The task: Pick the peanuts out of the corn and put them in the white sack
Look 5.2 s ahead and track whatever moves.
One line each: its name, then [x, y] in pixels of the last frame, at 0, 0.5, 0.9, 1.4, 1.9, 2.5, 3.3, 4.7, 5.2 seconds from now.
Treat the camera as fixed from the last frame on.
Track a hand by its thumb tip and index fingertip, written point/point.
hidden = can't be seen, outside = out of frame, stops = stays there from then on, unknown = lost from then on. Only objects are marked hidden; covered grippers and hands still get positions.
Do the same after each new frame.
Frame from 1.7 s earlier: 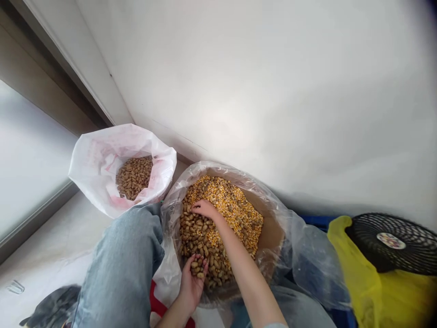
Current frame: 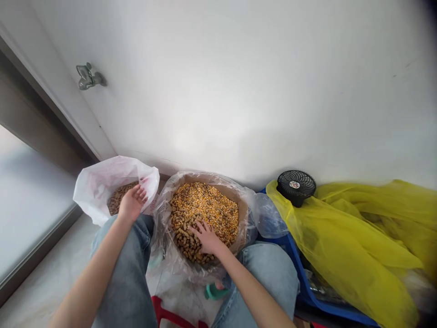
handful of peanuts: hidden hidden hidden [198, 236] [200, 229] [201, 224] [194, 230] [178, 255] [180, 256]
left hand: [137, 189]/[140, 186] [163, 212]/[165, 209] [174, 221]/[176, 219] [193, 225]/[196, 225] [194, 224]/[196, 223] [195, 224]/[196, 224] [191, 222]/[192, 222] [176, 252]/[176, 249] [178, 252]/[177, 248]
right hand: [202, 254]/[188, 227] [194, 254]/[184, 233] [196, 237]/[190, 233] [195, 231]/[193, 229] [205, 217]/[203, 217] [212, 216]/[207, 216] [200, 222]/[189, 226] [208, 247]/[208, 237] [219, 243]/[218, 236]

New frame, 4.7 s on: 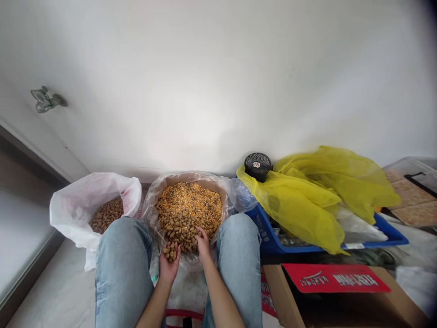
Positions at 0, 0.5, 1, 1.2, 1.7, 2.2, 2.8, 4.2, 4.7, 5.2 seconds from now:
handful of peanuts: [171, 251] [173, 251] [174, 250] [174, 248] [175, 247] [173, 244] [104, 195] hidden hidden hidden
handful of peanuts: [199, 234] [200, 233] [196, 233] [196, 233] [193, 233] [193, 233] [192, 236] [128, 193] hidden hidden
left hand: [169, 249]/[168, 245] [170, 249]/[169, 244] [171, 246]/[170, 243] [172, 246]/[171, 242] [172, 244]/[171, 241] [170, 242]/[170, 239] [100, 198]/[105, 191] unknown
right hand: [197, 236]/[196, 228] [204, 229]/[203, 223] [202, 228]/[201, 222] [201, 229]/[200, 223] [203, 230]/[198, 223] [202, 229]/[198, 222] [201, 230]/[197, 223] [134, 183]/[127, 186] [194, 205]/[190, 206] [198, 226]/[196, 221]

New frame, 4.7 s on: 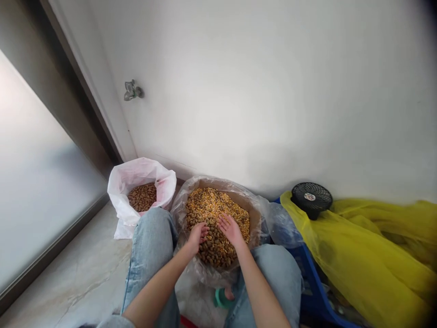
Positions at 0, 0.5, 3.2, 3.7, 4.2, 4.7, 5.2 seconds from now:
handful of peanuts: hidden hidden [209, 248] [214, 245] [216, 245] stops
right hand: [226, 216]/[223, 215] [225, 239]/[224, 232] [216, 241]/[213, 237] [222, 242]/[217, 238] [228, 244]/[225, 242] [231, 244]/[230, 244] [236, 244]/[236, 243]

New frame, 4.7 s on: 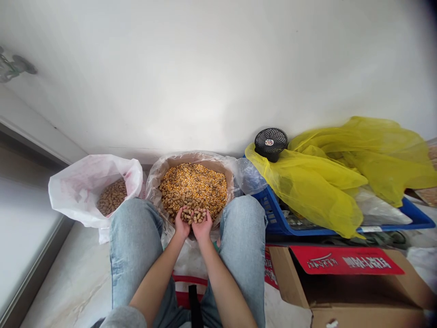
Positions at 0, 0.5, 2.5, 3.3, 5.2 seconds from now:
handful of peanuts: [194, 215] [194, 214] [202, 222] [188, 220] hidden
left hand: [183, 209]/[184, 207] [182, 210]/[182, 207] [180, 209]/[178, 208] [183, 211]/[184, 209] [161, 187]/[162, 185]
right hand: [206, 210]/[205, 211] [210, 209]/[209, 208] [205, 214]/[205, 214] [195, 213]/[186, 215] [208, 211]/[208, 208]

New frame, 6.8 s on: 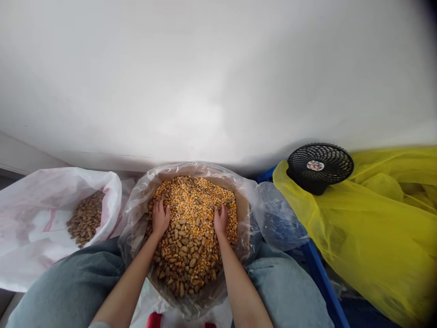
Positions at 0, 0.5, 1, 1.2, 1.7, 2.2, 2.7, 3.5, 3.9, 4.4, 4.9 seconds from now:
left hand: [169, 207]/[165, 198] [180, 188]/[179, 180] [188, 182]/[191, 178] [189, 183]/[192, 180] [190, 182]/[193, 181] [189, 183]/[193, 185] [190, 187]/[193, 191] [189, 201]/[193, 203] [188, 205]/[191, 207] [185, 218]/[189, 219] [180, 235]/[186, 233]
right hand: [217, 208]/[220, 203] [213, 191]/[210, 186] [197, 182]/[194, 178] [195, 182]/[193, 178] [197, 182]/[193, 181] [194, 186]/[191, 187] [195, 192]/[193, 192] [195, 202]/[192, 201] [194, 208]/[190, 208] [192, 220]/[188, 221] [190, 243]/[186, 238]

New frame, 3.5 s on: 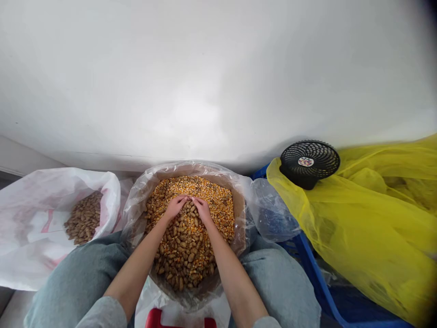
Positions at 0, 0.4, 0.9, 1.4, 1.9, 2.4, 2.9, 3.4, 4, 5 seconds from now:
left hand: [188, 198]/[191, 200] [186, 202]/[189, 204] [183, 215]/[187, 216] [179, 231]/[184, 229] [162, 257]/[166, 246] [178, 300]/[181, 280] [180, 305]/[184, 286] [169, 269]/[172, 252] [183, 262]/[189, 259] [178, 262]/[180, 260]
right hand: [193, 199]/[190, 199] [192, 205]/[189, 206] [190, 216]/[187, 217] [188, 238]/[185, 234] [208, 259]/[207, 245] [195, 283]/[198, 263] [190, 298]/[191, 276] [204, 277]/[206, 258] [194, 267]/[189, 256] [203, 271]/[198, 263]

